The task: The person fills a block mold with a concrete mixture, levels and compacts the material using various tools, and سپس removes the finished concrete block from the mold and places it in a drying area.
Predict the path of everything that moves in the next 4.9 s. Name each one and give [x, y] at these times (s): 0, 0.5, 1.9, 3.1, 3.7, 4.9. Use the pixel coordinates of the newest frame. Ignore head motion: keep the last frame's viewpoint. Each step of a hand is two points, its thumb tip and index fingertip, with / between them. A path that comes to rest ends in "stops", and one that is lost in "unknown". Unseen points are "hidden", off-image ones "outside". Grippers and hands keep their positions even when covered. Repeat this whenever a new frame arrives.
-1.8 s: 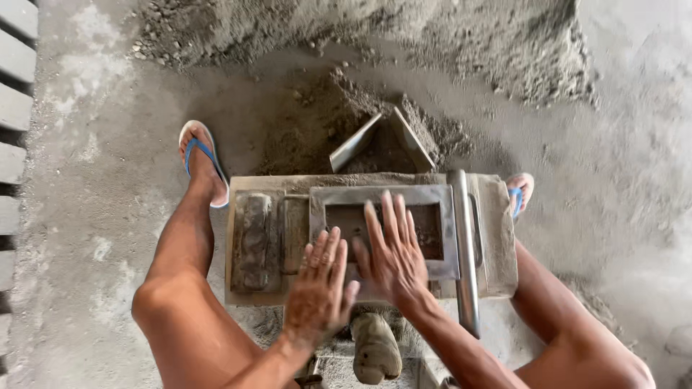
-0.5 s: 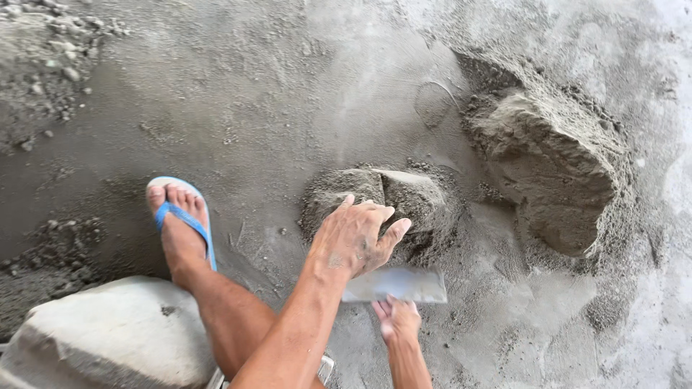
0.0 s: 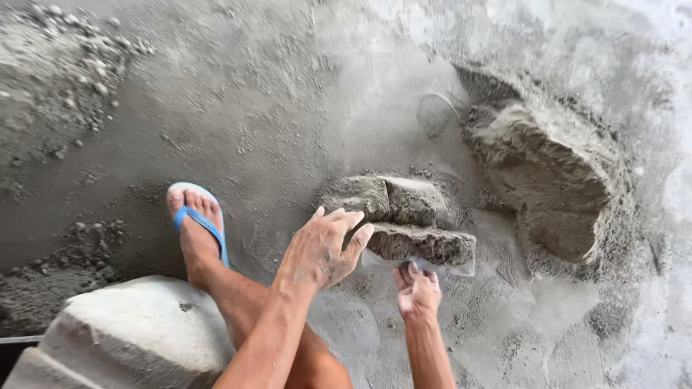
flat rectangular leveling plate: [418, 253] [304, 285] outside outside outside outside
left hand: [371, 234]/[364, 232] outside/[29, 377] outside outside outside outside
right hand: [413, 271]/[422, 270] [297, 347]/[320, 346] outside outside outside outside

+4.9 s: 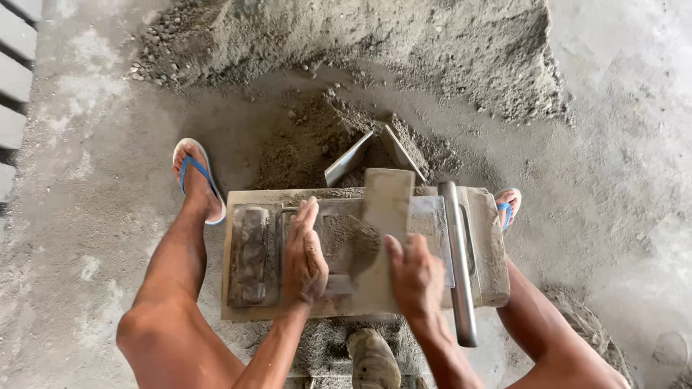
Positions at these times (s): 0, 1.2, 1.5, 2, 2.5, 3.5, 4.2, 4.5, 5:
flat rectangular leveling plate: [384, 240] [469, 251] [465, 248] [320, 248] outside [637, 358] stops
tamper lid with handle: [252, 255] [252, 255] [252, 255] [252, 255] [252, 255] hidden [254, 251] [259, 248] [395, 243]
steel pipe: [457, 264] [457, 264] [457, 264] [457, 264] [457, 264] [457, 264] [457, 264] [457, 264] [474, 264]
left hand: [310, 238]/[318, 207] [340, 231]/[338, 200] [340, 235]/[332, 204] [291, 228]/[320, 201] [646, 221]/[634, 226] [596, 264]/[578, 279] [278, 235]/[249, 247] [278, 236]/[249, 233] [432, 270]/[416, 232]
right hand: [381, 245]/[397, 254] [469, 254]/[479, 261] [474, 258]/[478, 249] [336, 263]/[335, 255] outside [631, 290]/[627, 312] [377, 257]/[374, 241] [513, 271]/[509, 264] [490, 271]/[483, 266]

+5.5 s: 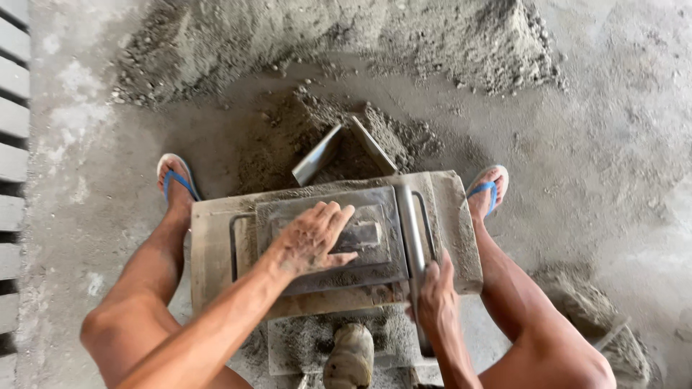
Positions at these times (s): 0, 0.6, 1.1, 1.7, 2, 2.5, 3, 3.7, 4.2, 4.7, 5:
metal block mold with handles: [330, 240] [330, 240] [330, 240] [330, 240] [330, 240] [330, 240] [330, 240] [330, 240] [336, 251] [335, 247] [341, 310]
tamper lid with handle: [335, 238] [330, 236] [328, 240] [332, 239] [334, 235] [331, 237] [329, 237] [329, 235] [334, 248] [332, 247] [339, 312]
steel pipe: [415, 265] [372, 243] [343, 262] [346, 290] [341, 293] [356, 274] [371, 277] [363, 282] [465, 240] [455, 231] [455, 231]
left hand: [356, 266]/[348, 218] [333, 279]/[311, 218] [318, 284]/[294, 219] [316, 283]/[294, 219] [319, 285]/[296, 220] [315, 285]/[295, 222] [317, 286]/[295, 221] [316, 287]/[296, 221] [246, 218]/[247, 220] [245, 214]/[248, 225] [286, 235]/[280, 248]
right hand: [429, 273]/[435, 263] [346, 260]/[351, 260] [311, 272]/[318, 285] [309, 263]/[312, 282] [323, 271]/[327, 279] [335, 268]/[341, 283] [349, 261]/[350, 277] [342, 268]/[341, 290] [449, 231]/[464, 244] [406, 205]/[404, 202] [440, 329]/[434, 325]

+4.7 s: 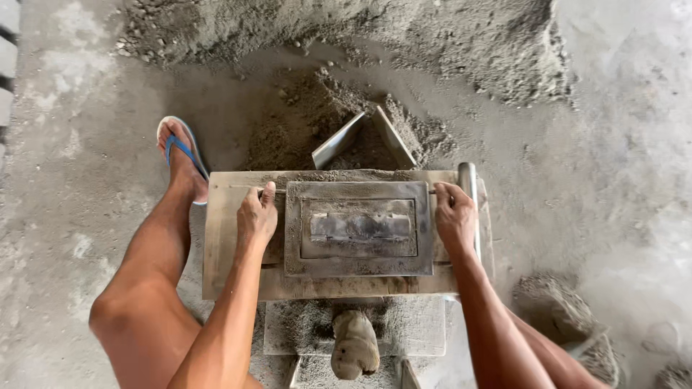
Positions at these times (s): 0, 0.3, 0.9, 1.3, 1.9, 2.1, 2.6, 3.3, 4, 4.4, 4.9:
metal block mold with handles: [358, 228] [361, 290] [373, 363] [363, 324] [360, 314] [360, 314] [360, 314] [360, 314] [360, 314] [360, 314] hidden
tamper lid with handle: [359, 227] [360, 292] [374, 376] outside [374, 361] [372, 365] [347, 302] [242, 224] [240, 216] [240, 216] hidden
concrete block: hidden hidden [374, 353] [372, 353] [372, 353] [372, 353] [372, 353] [372, 353] [372, 356] [288, 241] hidden
left hand: [271, 184]/[270, 196] [314, 210]/[303, 222] [287, 328]/[285, 334] [301, 309]/[296, 304] outside/[388, 371] outside/[395, 374] [367, 346]/[350, 309] [259, 262]/[233, 254] [290, 320]/[322, 329] [102, 234]/[195, 224] unknown
right hand: [440, 193]/[436, 190] [460, 317]/[453, 313] [468, 324]/[460, 341] [436, 319]/[427, 328] outside/[456, 378] outside/[458, 381] [408, 349]/[404, 304] [313, 247]/[307, 236] [433, 334]/[410, 342] [372, 189]/[343, 210] unknown

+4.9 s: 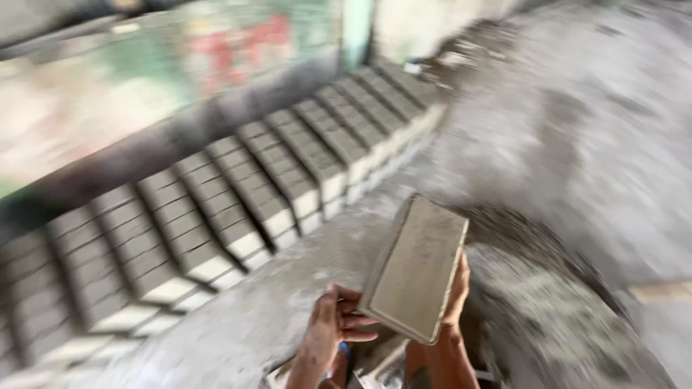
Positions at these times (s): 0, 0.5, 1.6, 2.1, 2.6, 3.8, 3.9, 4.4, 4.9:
concrete block: [416, 268] [133, 285] outside outside outside outside outside outside hidden
left hand: [329, 293]/[359, 305] outside/[20, 322] outside outside outside outside outside outside outside
right hand: [457, 260]/[433, 260] [129, 248]/[109, 274] outside outside outside outside outside outside outside

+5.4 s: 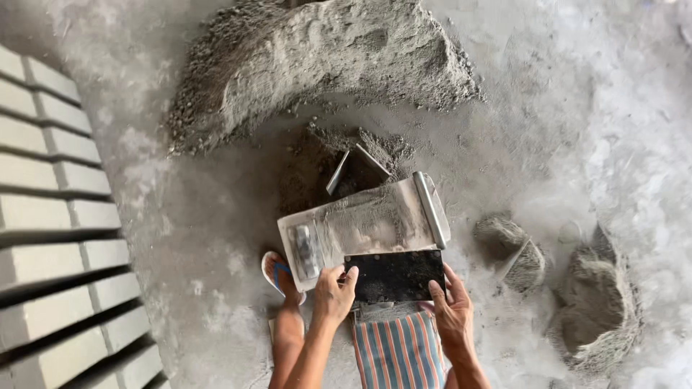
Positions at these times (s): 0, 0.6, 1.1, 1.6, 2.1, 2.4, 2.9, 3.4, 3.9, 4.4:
metal block mold with handles: hidden [384, 282] [384, 282] [383, 283] [389, 294] [379, 255] [373, 227] hidden hidden hidden
black base plate: [395, 276] [370, 224] [371, 229] [371, 229] [371, 229] [371, 229] [371, 229] hidden hidden hidden
metal scoop plate: [337, 172] [337, 172] [337, 172] [337, 172] [337, 172] [337, 172] [337, 172] [341, 156] [317, 149] [320, 157]
metal scoop plate: [372, 162] [372, 162] [372, 162] [372, 162] [372, 162] [372, 162] [372, 162] [365, 150] [370, 146] [372, 157]
left hand: [355, 274]/[344, 271] [364, 234]/[341, 231] [362, 247]/[355, 256] [348, 283]/[338, 289] [337, 290]/[340, 303] [323, 253]/[329, 261] [318, 208]/[314, 206] [340, 165]/[338, 165] [320, 155]/[319, 157] [329, 166]/[326, 167]
right hand: [433, 289]/[443, 269] [392, 226]/[395, 215] [410, 233]/[412, 229] [420, 270]/[426, 261] [433, 272]/[432, 279] [428, 231]/[420, 232] [413, 187]/[414, 184] [370, 153]/[370, 152] [370, 147]/[372, 152] [374, 163]/[372, 165]

